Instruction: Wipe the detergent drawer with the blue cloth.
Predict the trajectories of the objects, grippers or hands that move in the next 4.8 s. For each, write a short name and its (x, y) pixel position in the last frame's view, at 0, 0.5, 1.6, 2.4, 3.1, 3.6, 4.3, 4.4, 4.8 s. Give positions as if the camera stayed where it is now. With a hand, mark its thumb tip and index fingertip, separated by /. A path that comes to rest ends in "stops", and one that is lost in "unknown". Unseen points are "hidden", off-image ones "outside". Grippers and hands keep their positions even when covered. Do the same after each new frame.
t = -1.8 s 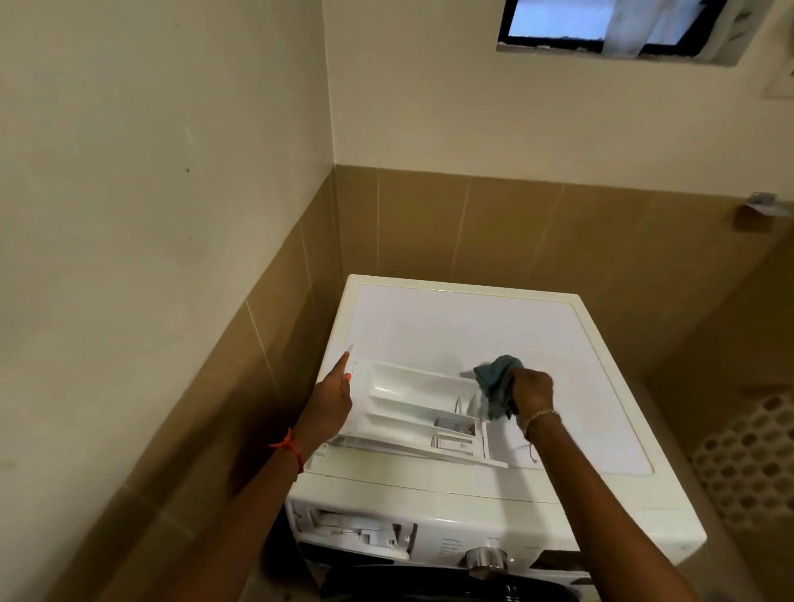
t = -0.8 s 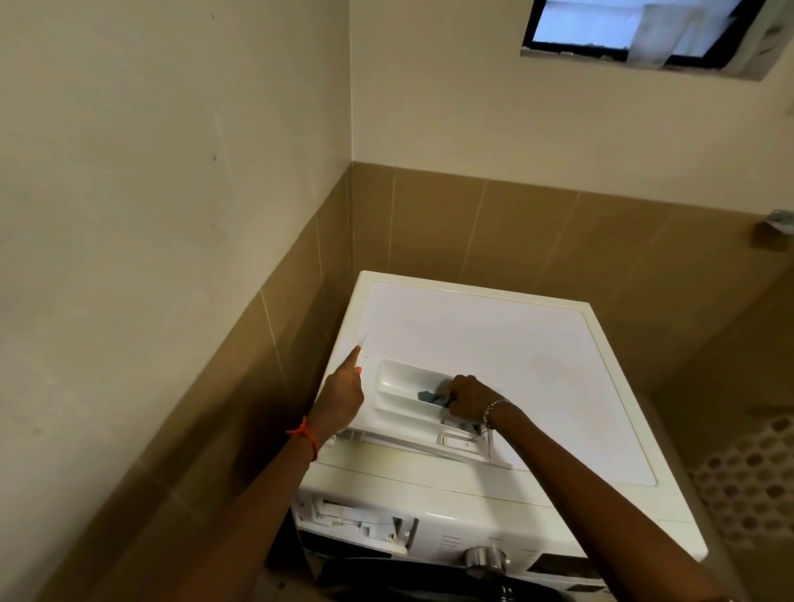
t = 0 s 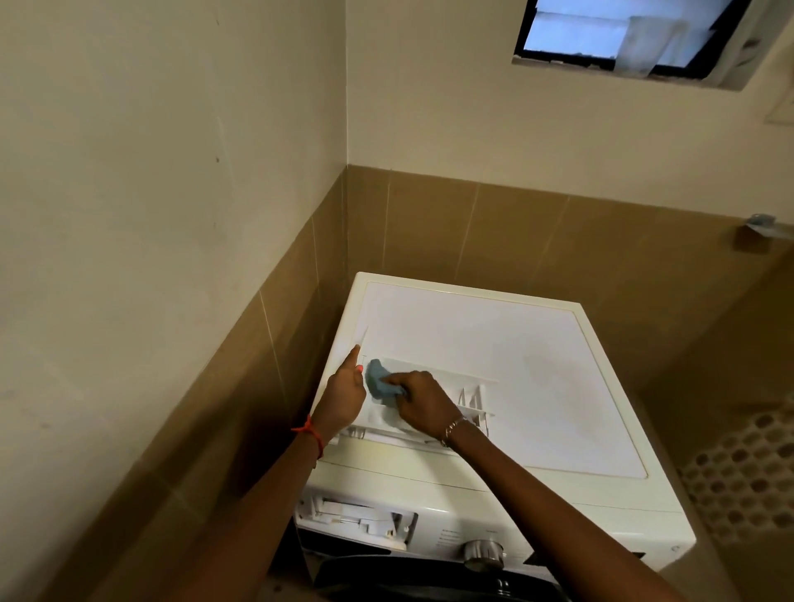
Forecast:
white detergent drawer: (412, 403) (417, 404) (420, 404) (417, 384) (419, 404) (428, 409) (420, 404) (422, 406) (421, 398)
blue cloth: (382, 380) (450, 405) (530, 450) (502, 421) (560, 402) (399, 365) (489, 377) (494, 381) (509, 393)
left hand: (359, 368)/(355, 344) (358, 369)/(355, 341) (357, 366)/(358, 346) (359, 376)/(355, 332) (344, 422)/(358, 361) (351, 419)/(351, 352) (365, 430)/(360, 367) (356, 348)/(365, 365) (356, 337)/(357, 351)
right hand: (404, 398)/(385, 394) (462, 419)/(449, 403) (545, 453)/(531, 448) (487, 419)/(490, 414) (570, 395)/(561, 380) (370, 389)/(356, 351) (490, 375)/(481, 386) (488, 375)/(479, 385) (504, 385)/(503, 394)

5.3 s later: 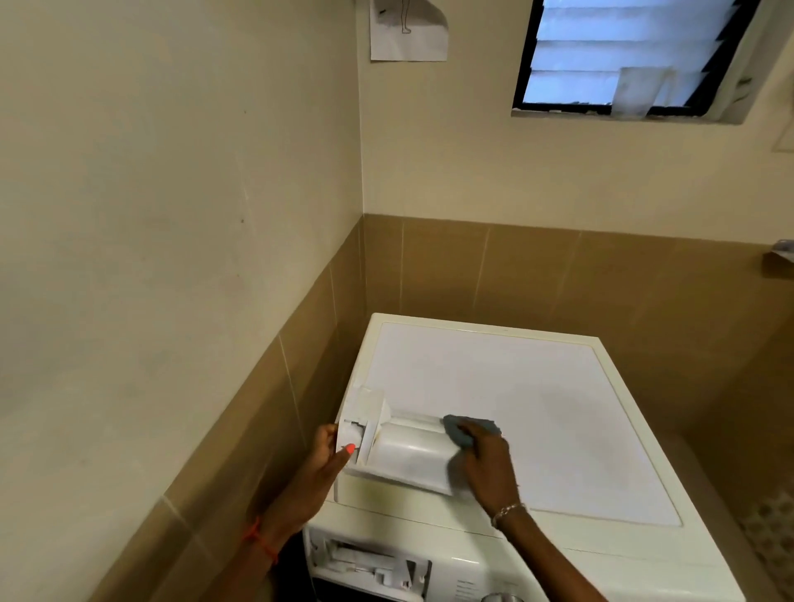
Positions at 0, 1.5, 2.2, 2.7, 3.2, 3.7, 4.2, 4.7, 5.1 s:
white detergent drawer: (409, 449) (410, 460) (429, 473) (415, 465) (429, 468) (416, 435) (404, 450) (404, 435) (398, 445)
blue cloth: (469, 429) (426, 419) (389, 418) (463, 472) (524, 491) (513, 433) (501, 387) (438, 333) (406, 353)
left hand: (352, 446)/(354, 432) (362, 484)/(355, 454) (360, 486)/(358, 449) (366, 486)/(363, 453) (366, 488)/(369, 459) (368, 390)/(334, 407) (346, 384)/(335, 394) (325, 433)/(333, 454) (330, 476)/(339, 483)
right hand: (469, 449)/(454, 428) (436, 436)/(426, 417) (362, 468)/(372, 416) (497, 536)/(450, 477) (540, 487)/(523, 473) (437, 440)/(455, 425) (441, 429)/(448, 417) (417, 387)/(413, 381) (385, 392)/(379, 388)

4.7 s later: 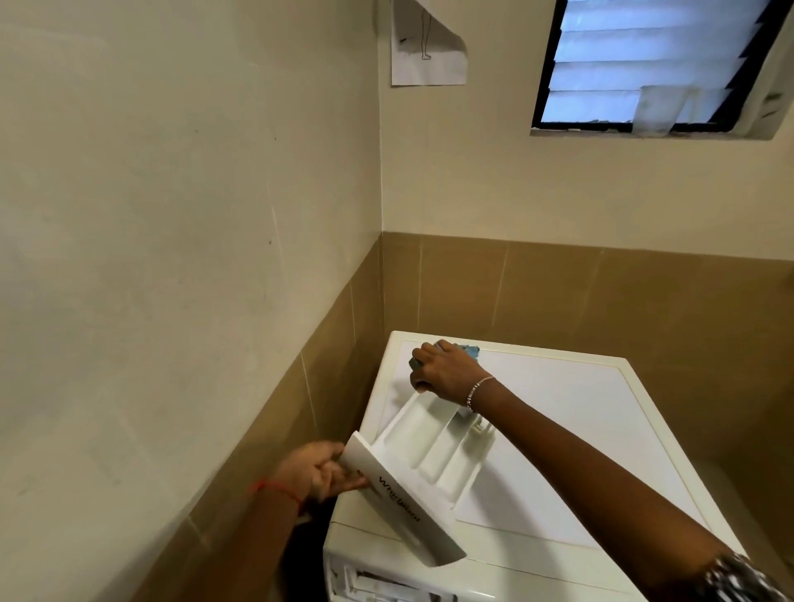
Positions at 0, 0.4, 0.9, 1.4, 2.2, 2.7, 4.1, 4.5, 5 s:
blue cloth: (462, 354) (429, 373) (426, 396) (460, 415) (464, 345) (493, 366) hidden hidden hidden
left hand: (347, 455)/(355, 477) (352, 499)/(361, 507) (361, 510)/(373, 518) (349, 507)/(348, 524) (446, 311)/(458, 317) (482, 332)/(485, 339) unknown
right hand: (440, 409)/(437, 402) (407, 413)/(402, 409) (425, 368)/(427, 376) (464, 405)/(451, 399) (502, 316)/(495, 334) (524, 352)/(512, 344) unknown

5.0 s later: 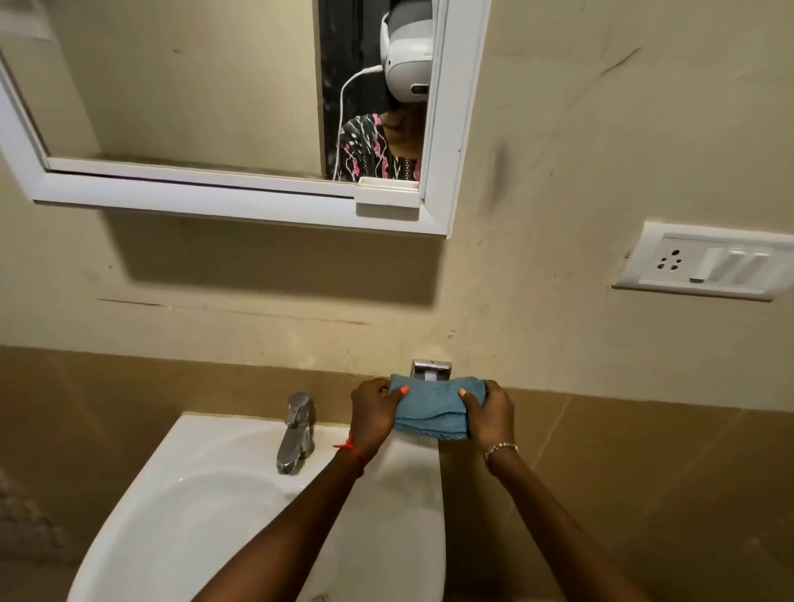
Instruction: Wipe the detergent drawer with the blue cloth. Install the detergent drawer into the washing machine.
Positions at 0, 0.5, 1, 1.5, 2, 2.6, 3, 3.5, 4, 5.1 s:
blue cloth: (434, 407) (429, 407) (416, 409) (429, 417) hidden hidden hidden hidden hidden hidden
left hand: (403, 386)/(403, 396) (393, 390)/(389, 377) (376, 391)/(362, 364) (143, 540)/(144, 507) unknown
right hand: (466, 389)/(471, 388) (464, 398)/(465, 382) (447, 386)/(456, 368) (201, 502)/(203, 506) unknown

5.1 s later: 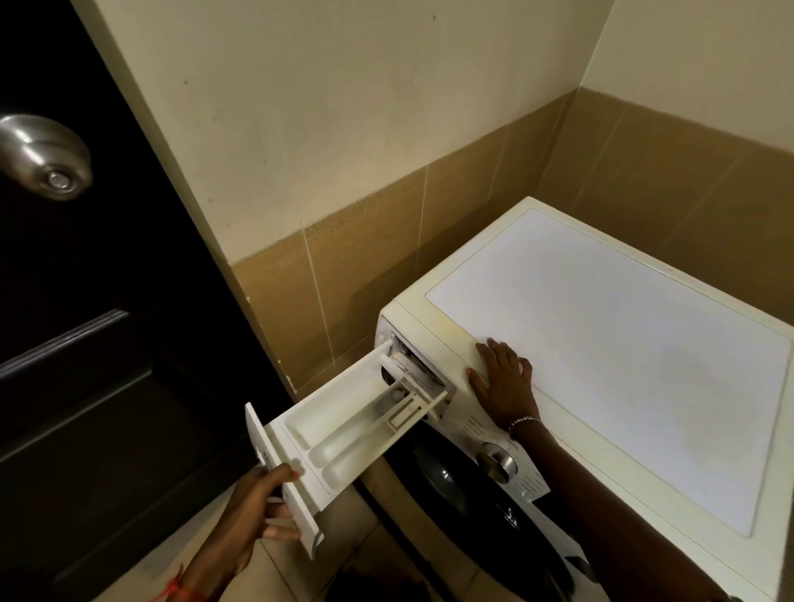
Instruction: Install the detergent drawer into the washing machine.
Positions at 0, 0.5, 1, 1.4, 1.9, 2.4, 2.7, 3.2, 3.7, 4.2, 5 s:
white detergent drawer: (345, 428) (343, 420) (345, 419) (349, 416) (354, 416) (355, 415) (375, 400) (379, 397) (380, 394) (405, 377) (411, 371)
left hand: (307, 476)/(304, 473) (306, 462)/(306, 456) (304, 460)/(310, 454) (310, 457)/(311, 448) (318, 458)/(318, 446) (324, 452)/(323, 443) (357, 427)/(355, 419) (359, 417)/(360, 414) (357, 415)/(356, 407) (406, 370)/(403, 370) (419, 359)/(416, 359)

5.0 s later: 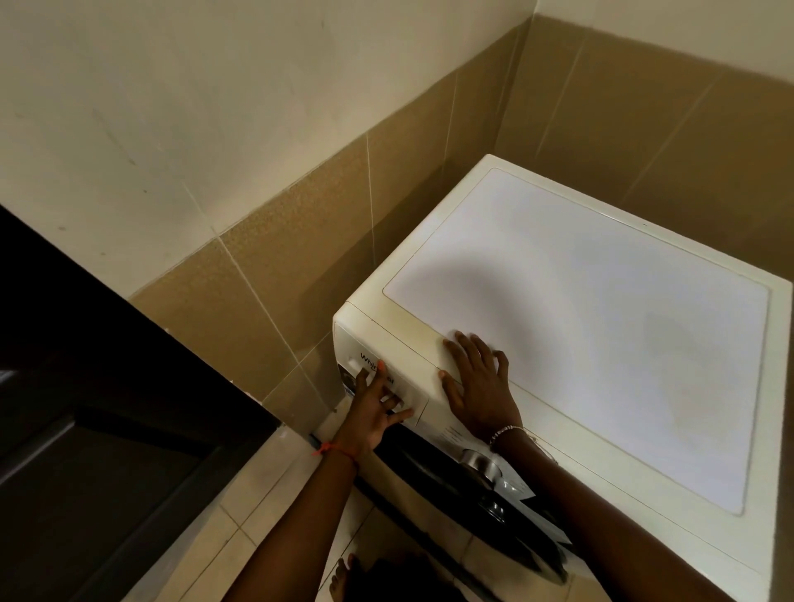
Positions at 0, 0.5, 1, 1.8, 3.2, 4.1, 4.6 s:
white detergent drawer: (378, 375) (374, 382) (351, 412) (352, 411) (376, 377) (345, 416) (348, 414)
left hand: (384, 367)/(382, 363) (371, 383)/(367, 376) (322, 445)/(331, 430) (328, 443)/(335, 427) (379, 375)/(379, 369) (312, 458)/(320, 439) (319, 451)/(324, 432)

